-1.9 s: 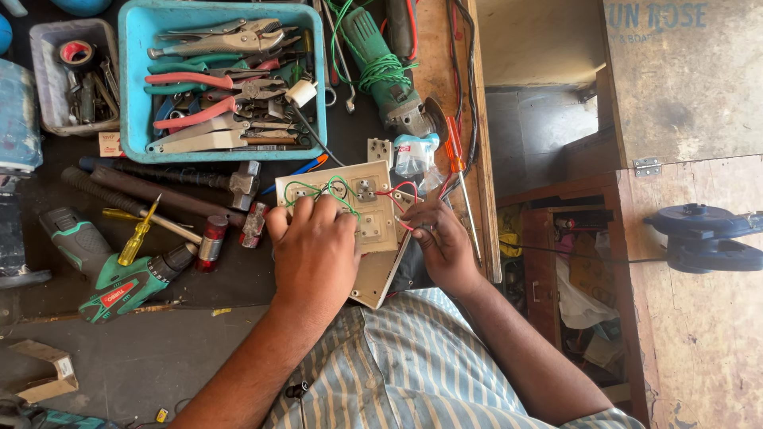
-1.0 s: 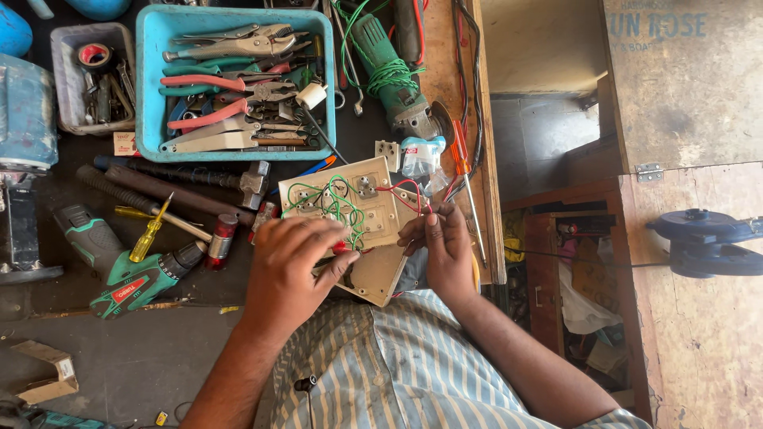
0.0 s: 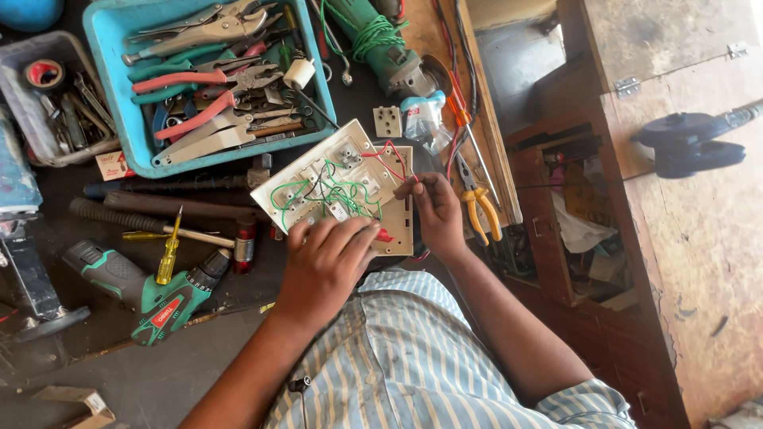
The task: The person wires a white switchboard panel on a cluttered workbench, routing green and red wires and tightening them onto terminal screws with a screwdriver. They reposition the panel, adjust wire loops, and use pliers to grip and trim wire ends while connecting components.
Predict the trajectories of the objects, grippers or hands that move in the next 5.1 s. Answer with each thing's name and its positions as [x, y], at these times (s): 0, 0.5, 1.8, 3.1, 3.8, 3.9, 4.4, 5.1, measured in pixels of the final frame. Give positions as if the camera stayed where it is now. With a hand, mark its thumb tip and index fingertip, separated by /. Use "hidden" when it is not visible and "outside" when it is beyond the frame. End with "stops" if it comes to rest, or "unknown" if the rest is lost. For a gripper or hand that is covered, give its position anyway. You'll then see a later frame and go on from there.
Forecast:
left hand: [370, 256]/[372, 230] [379, 242]/[388, 224] [386, 218]/[370, 198] [377, 208]/[368, 204] [375, 205]/[364, 198] [374, 206]/[363, 201] [383, 212]/[369, 205] [367, 218]/[371, 205]
right hand: [413, 179]/[407, 176] [415, 182]/[406, 181] [407, 171]/[403, 171] [396, 195]/[380, 189] [394, 188]/[381, 184] [394, 190]/[382, 182] [395, 203]/[389, 193] [394, 201]/[391, 193]

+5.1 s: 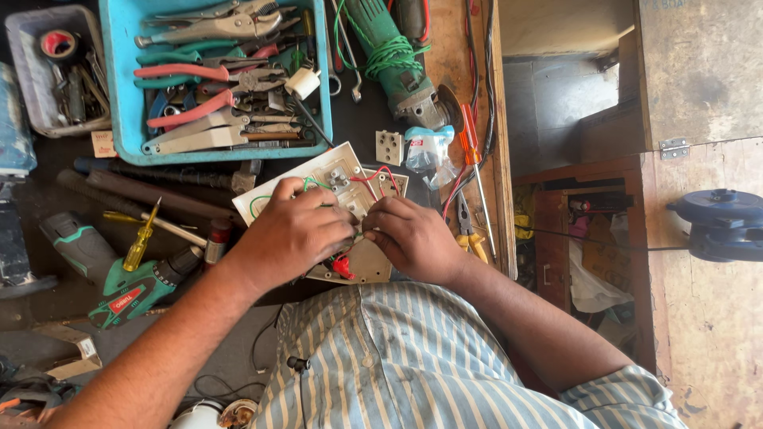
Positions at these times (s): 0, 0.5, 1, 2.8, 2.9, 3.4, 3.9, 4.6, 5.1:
white switchboard panel with wiring: [306, 199] [303, 201] [302, 202] [301, 218] stops
yellow tester screwdriver: [142, 237] [142, 237] [142, 237] [363, 282] [428, 248] [373, 233] [364, 231] [362, 224] [362, 223]
left hand: [340, 248]/[346, 236] [333, 248]/[338, 248] [326, 236]/[338, 232] [332, 234]/[331, 231] [331, 230]/[328, 226] [322, 241]/[320, 230] stops
right hand: [369, 237]/[368, 228] [377, 251]/[358, 246] [377, 245]/[372, 235] [352, 299]/[363, 287] [424, 263]/[454, 254] [376, 247]/[397, 236] [362, 242]/[381, 232] [357, 237]/[374, 228] [359, 238]/[375, 229]

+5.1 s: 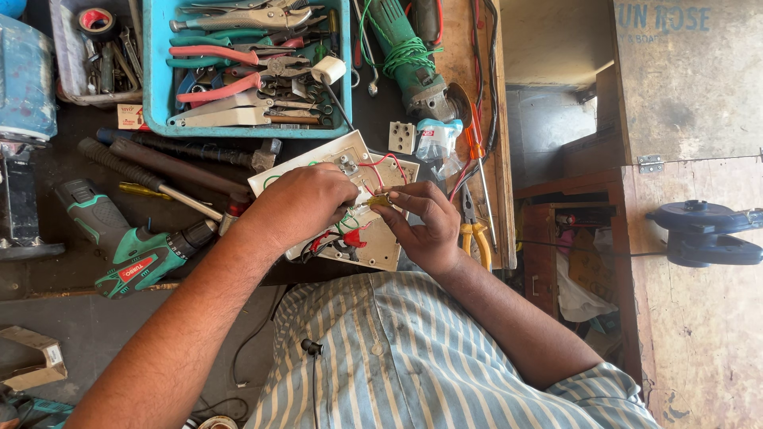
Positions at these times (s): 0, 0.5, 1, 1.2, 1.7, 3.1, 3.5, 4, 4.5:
left hand: [342, 212]/[342, 206] [344, 210]/[343, 206] [346, 209]/[345, 204] [346, 206]/[352, 204] [347, 207]/[349, 205] [361, 219]/[358, 207] [355, 205]/[357, 205] [356, 207]/[355, 206] [357, 198]/[354, 206]
right hand: [377, 210]/[396, 198] [375, 211]/[393, 199] [373, 212]/[385, 199] [373, 216]/[384, 202] [373, 213]/[391, 200] [495, 150]/[490, 146] [424, 219]/[426, 206] [381, 208]/[382, 197] [382, 207]/[381, 195]

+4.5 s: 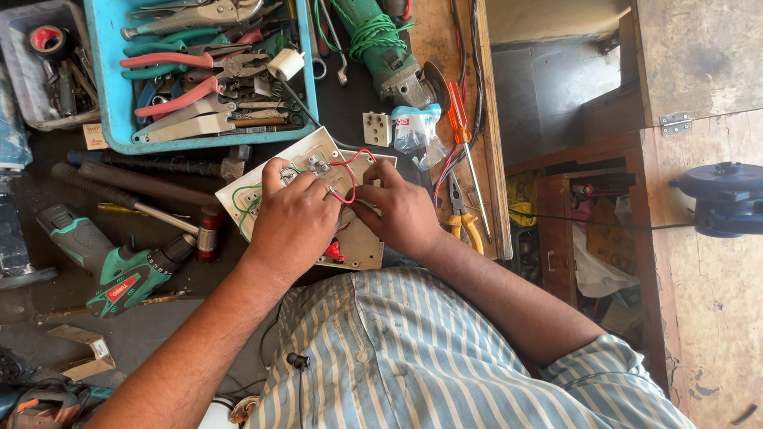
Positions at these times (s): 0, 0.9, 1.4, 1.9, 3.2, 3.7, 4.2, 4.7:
yellow tester screwdriver: hidden hidden hidden hidden hidden hidden [397, 225] [351, 203]
left hand: [326, 203]/[324, 211] [329, 224]/[320, 213] [335, 233]/[325, 216] [338, 222]/[329, 220] [346, 218]/[331, 208] [344, 224]/[338, 212] [339, 221]/[333, 214] [337, 222]/[332, 212]
right hand: [357, 209]/[354, 196] [363, 236]/[370, 227] [350, 231]/[358, 215] [358, 235]/[355, 219] [368, 233]/[357, 229] [369, 237]/[358, 228] [387, 226]/[376, 197] [354, 208]/[362, 184]

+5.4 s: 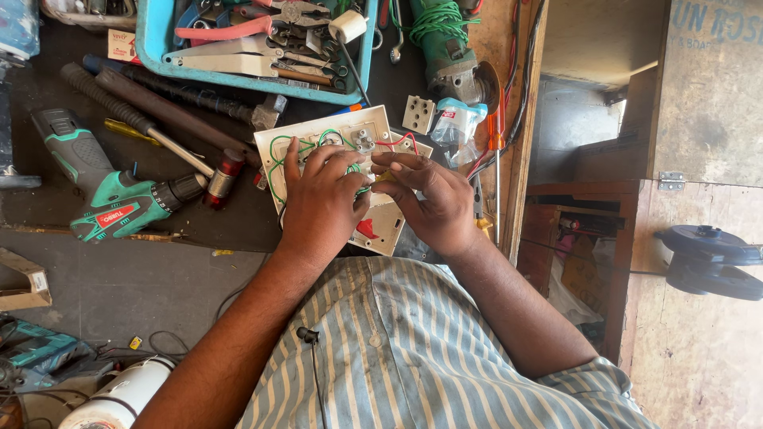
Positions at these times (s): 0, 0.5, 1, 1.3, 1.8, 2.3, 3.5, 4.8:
white switchboard panel with wiring: [327, 164] [326, 164] [326, 165] [327, 166] [327, 166] [325, 166] [323, 168] [297, 171]
yellow tester screwdriver: [384, 173] [381, 176] [379, 185] [380, 188] [371, 197] hidden [371, 190] [369, 188]
left hand: [365, 196]/[361, 186] [364, 199]/[358, 184] [368, 201]/[361, 183] [365, 198]/[362, 185] [371, 201]/[360, 187] [366, 198]/[360, 186] [367, 198]/[362, 185] [353, 189]/[345, 179]
right hand: [378, 187]/[393, 165] [373, 188]/[393, 169] [368, 199]/[389, 183] [384, 197]/[392, 191] [365, 205]/[374, 195] [369, 208]/[376, 193] [381, 205]/[388, 190] [370, 195]/[382, 165]

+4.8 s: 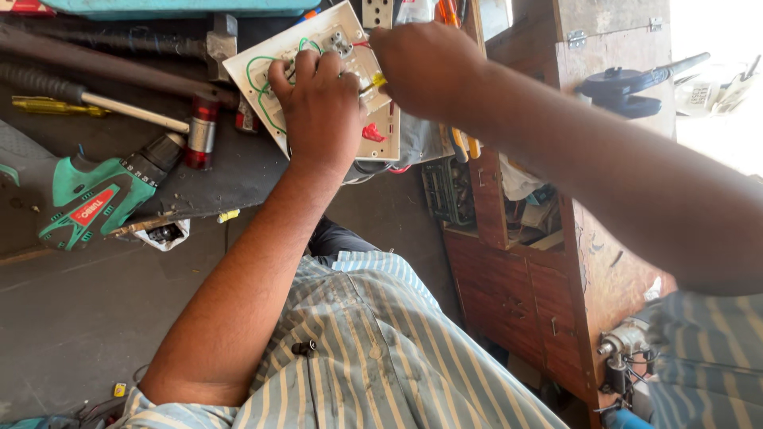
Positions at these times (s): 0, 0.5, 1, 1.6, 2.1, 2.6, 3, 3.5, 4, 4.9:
yellow tester screwdriver: [376, 82] [370, 87] [369, 87] [368, 87] [365, 91] [364, 93] [364, 93] [371, 92] [368, 92] [466, 159]
left hand: [369, 80]/[360, 71] [372, 81]/[361, 69] [369, 76]/[360, 69] [369, 78]/[357, 67] [361, 71]/[357, 67] [371, 77]/[361, 65] [368, 79]/[361, 67] [367, 75]/[361, 69] [371, 67]/[362, 70] [225, 122]/[223, 113]
right hand: [379, 88]/[382, 53] [395, 78]/[399, 76] [391, 73]/[393, 73] [384, 83]/[393, 76] [379, 82]/[384, 79] [387, 88]/[391, 83] [392, 93]/[394, 89] [390, 101]/[402, 97] [375, 94]/[395, 78] [451, 161]/[459, 161]

